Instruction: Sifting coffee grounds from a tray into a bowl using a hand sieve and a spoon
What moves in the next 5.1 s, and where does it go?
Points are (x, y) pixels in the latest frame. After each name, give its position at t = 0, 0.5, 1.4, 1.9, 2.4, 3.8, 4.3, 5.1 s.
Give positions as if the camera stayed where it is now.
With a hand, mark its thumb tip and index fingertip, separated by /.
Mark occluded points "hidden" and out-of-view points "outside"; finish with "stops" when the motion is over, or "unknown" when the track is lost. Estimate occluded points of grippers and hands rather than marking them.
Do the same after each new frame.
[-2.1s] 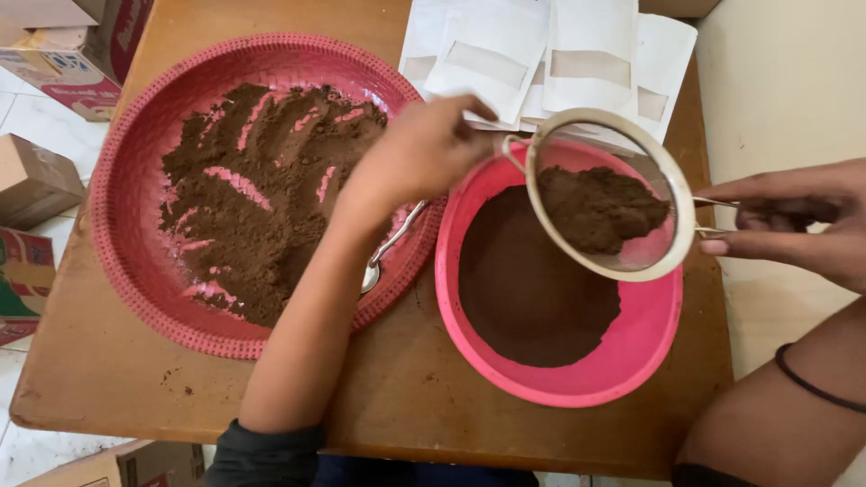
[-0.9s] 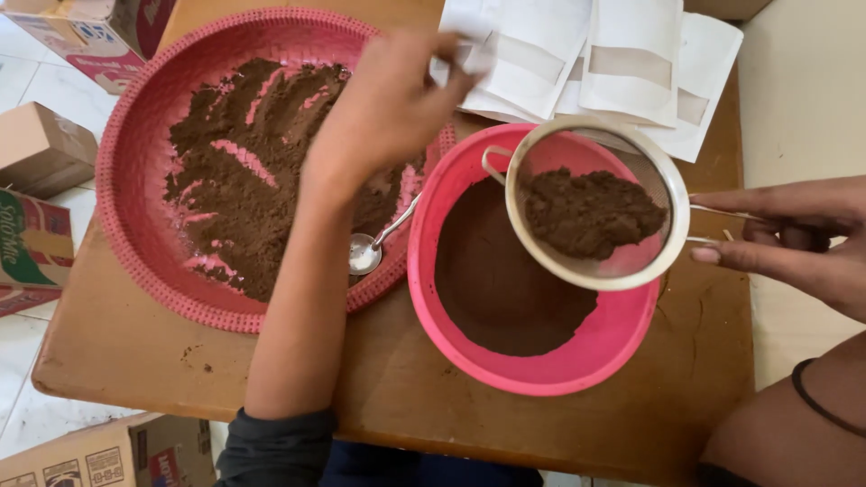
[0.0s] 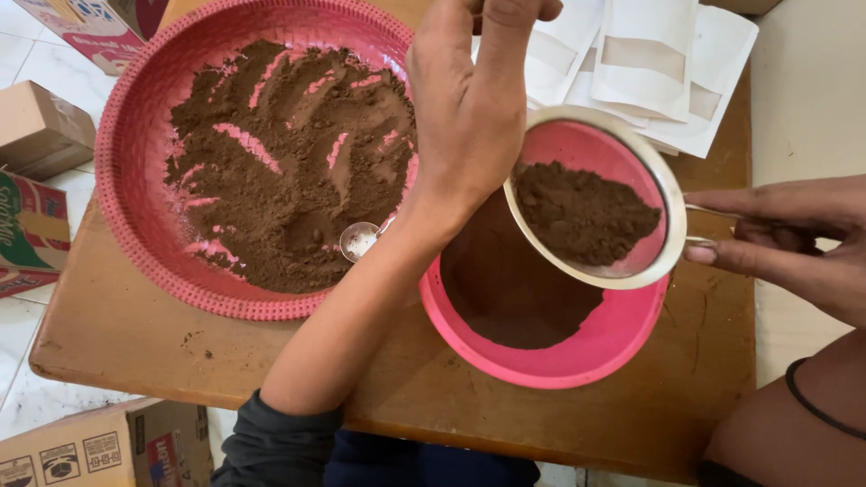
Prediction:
metal hand sieve: (595, 198) (598, 178) (598, 193) (604, 181) (590, 177) (600, 205) (598, 235) (592, 217)
left hand: outside/(544, 10) outside/(543, 11) (579, 26)/(553, 53) (521, 158)/(469, 178) (508, 147)/(455, 166) (501, 205)/(461, 197) (500, 230)/(454, 217) (491, 207)/(446, 200)
right hand: (696, 256)/(676, 188) (690, 242)/(688, 176) (691, 248)/(674, 188) (699, 242)/(694, 183) (681, 238)/(678, 180) (693, 258)/(679, 194) (700, 276)/(673, 214) (691, 266)/(669, 200)

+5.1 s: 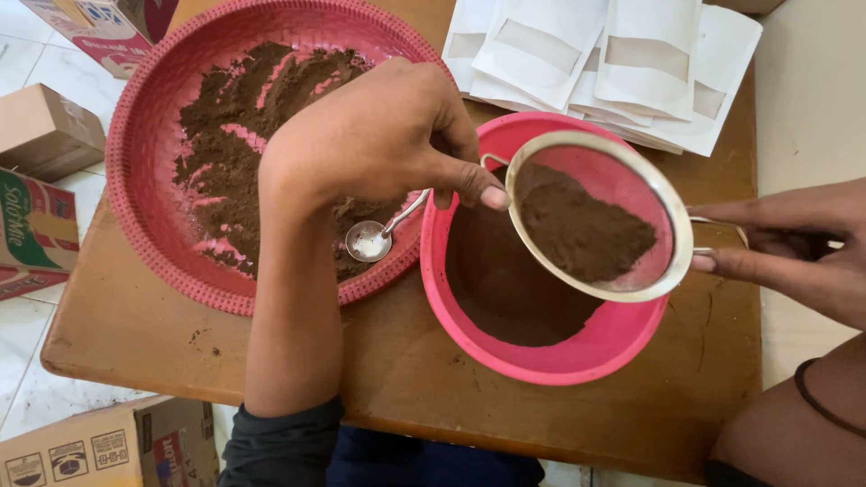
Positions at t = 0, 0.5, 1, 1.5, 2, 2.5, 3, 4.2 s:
metal hand sieve: (599, 216) (578, 192) (564, 190) (555, 186) (573, 150) (592, 146) (622, 140) (656, 171)
left hand: (500, 207)/(455, 199) (481, 193)/(420, 184) (477, 178)/(398, 166) (476, 163)/(419, 175) (499, 125)/(448, 140) (517, 106)/(465, 118) (547, 87)/(480, 112) (582, 111)/(518, 127)
right hand: (699, 266)/(676, 200) (671, 249)/(660, 193) (653, 242)/(642, 184) (644, 240)/(636, 188) (654, 208)/(655, 167) (672, 205)/(669, 155) (695, 197)/(707, 152) (744, 223)/(738, 180)

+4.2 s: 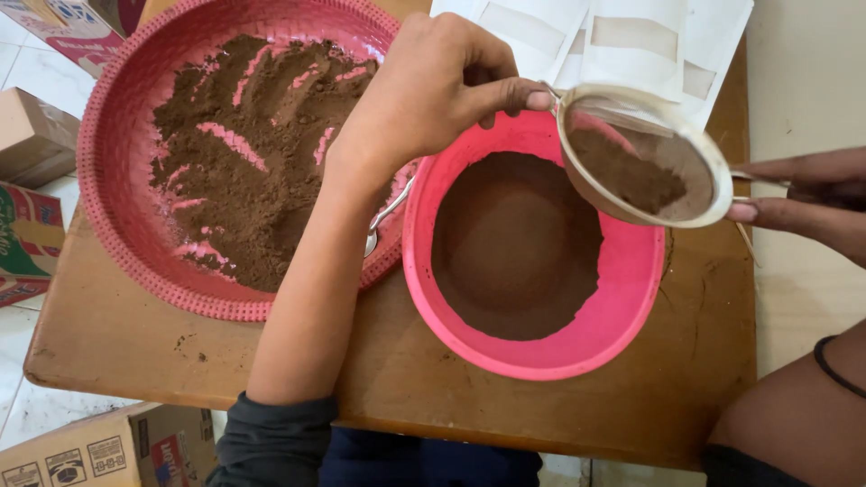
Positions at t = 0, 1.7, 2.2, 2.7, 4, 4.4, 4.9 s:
metal hand sieve: (644, 157) hidden hidden (624, 245) (591, 234) (573, 227) (562, 212)
left hand: (560, 98)/(496, 117) (549, 190)/(508, 167) (538, 203)/(502, 171) (517, 216)/(471, 190) (476, 234)/(419, 208) (464, 227)/(413, 203) (454, 210)/(391, 199)

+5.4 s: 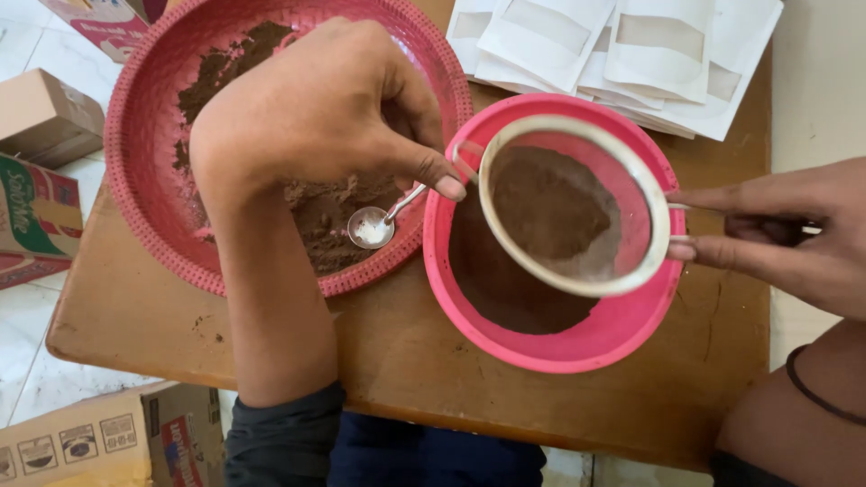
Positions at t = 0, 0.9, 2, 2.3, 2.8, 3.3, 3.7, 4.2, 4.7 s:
metal hand sieve: (575, 206) (557, 192) (554, 192) (551, 203) (552, 190) (545, 180) (559, 162) (559, 164) (576, 134)
left hand: (469, 198)/(415, 181) (454, 183)/(413, 180) (451, 182)/(414, 175) (454, 188)/(412, 173) (447, 180)/(411, 175) (440, 177)/(414, 170) (463, 159)/(426, 159) (473, 122)/(424, 137) (483, 103)/(449, 124)
right hand: (683, 261)/(658, 186) (658, 251)/(642, 180) (652, 249)/(642, 191) (655, 259)/(638, 192) (647, 243)/(634, 189) (644, 237)/(632, 187) (655, 227)/(650, 172) (654, 228)/(644, 173) (662, 203)/(668, 159)

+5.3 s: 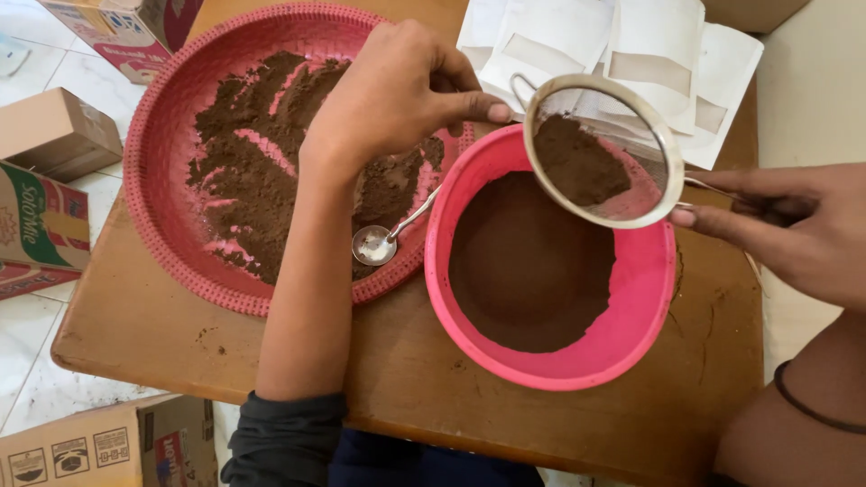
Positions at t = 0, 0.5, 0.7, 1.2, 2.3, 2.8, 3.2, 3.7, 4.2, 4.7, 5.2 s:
metal hand sieve: (604, 152) (615, 164) (617, 160) (620, 158) (618, 146) (608, 157) (637, 163) (652, 165) (657, 164) (623, 168) (612, 177)
left hand: (515, 116)/(476, 121) (544, 120)/(502, 119) (548, 117)/(502, 117) (546, 115)/(502, 115) (543, 106)/(497, 105) (540, 106)/(494, 107) (566, 108)/(501, 115) (579, 115)/(507, 125) (576, 115)/(511, 120) (541, 133)/(485, 131) (524, 154)/(494, 136)
right hand: (680, 214)/(683, 173) (694, 222)/(685, 174) (695, 217)/(691, 173) (697, 218)/(695, 174) (693, 207)/(696, 166) (688, 218)/(691, 178) (716, 224)/(714, 182) (736, 230)/(736, 184) (742, 232)/(744, 184) (704, 229)/(704, 178) (696, 239)/(689, 185)

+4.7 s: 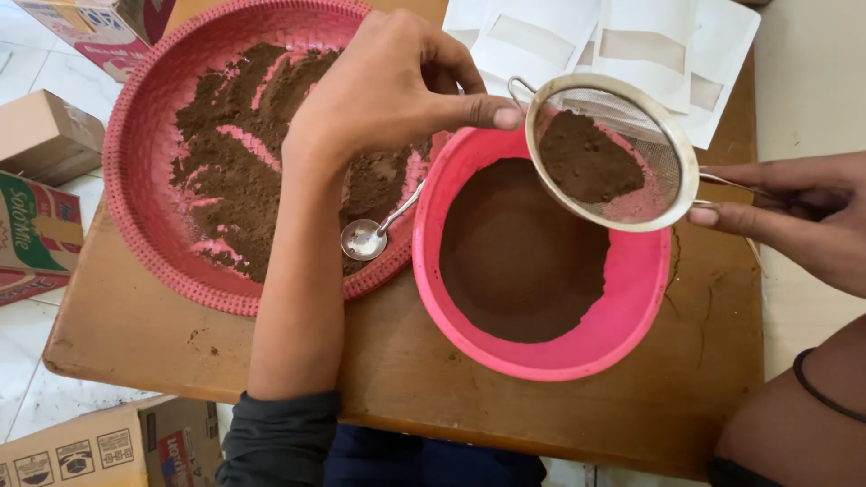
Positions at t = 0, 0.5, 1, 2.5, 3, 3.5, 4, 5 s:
metal hand sieve: (612, 153) (600, 163) (591, 179) (613, 181) (605, 188) (595, 185) (568, 179) (543, 191)
left hand: (523, 120)/(466, 119) (505, 143)/(475, 125) (503, 145)/(475, 127) (521, 155)/(481, 122) (514, 155)/(483, 116) (502, 158)/(467, 121) (473, 174)/(454, 119) (453, 188)/(442, 117)
right hand: (696, 213)/(695, 160) (687, 224)/(679, 168) (691, 241)/(678, 177) (711, 241)/(702, 181) (704, 244)/(690, 187) (691, 247)/(678, 178) (657, 236)/(647, 177) (639, 247)/(623, 187)

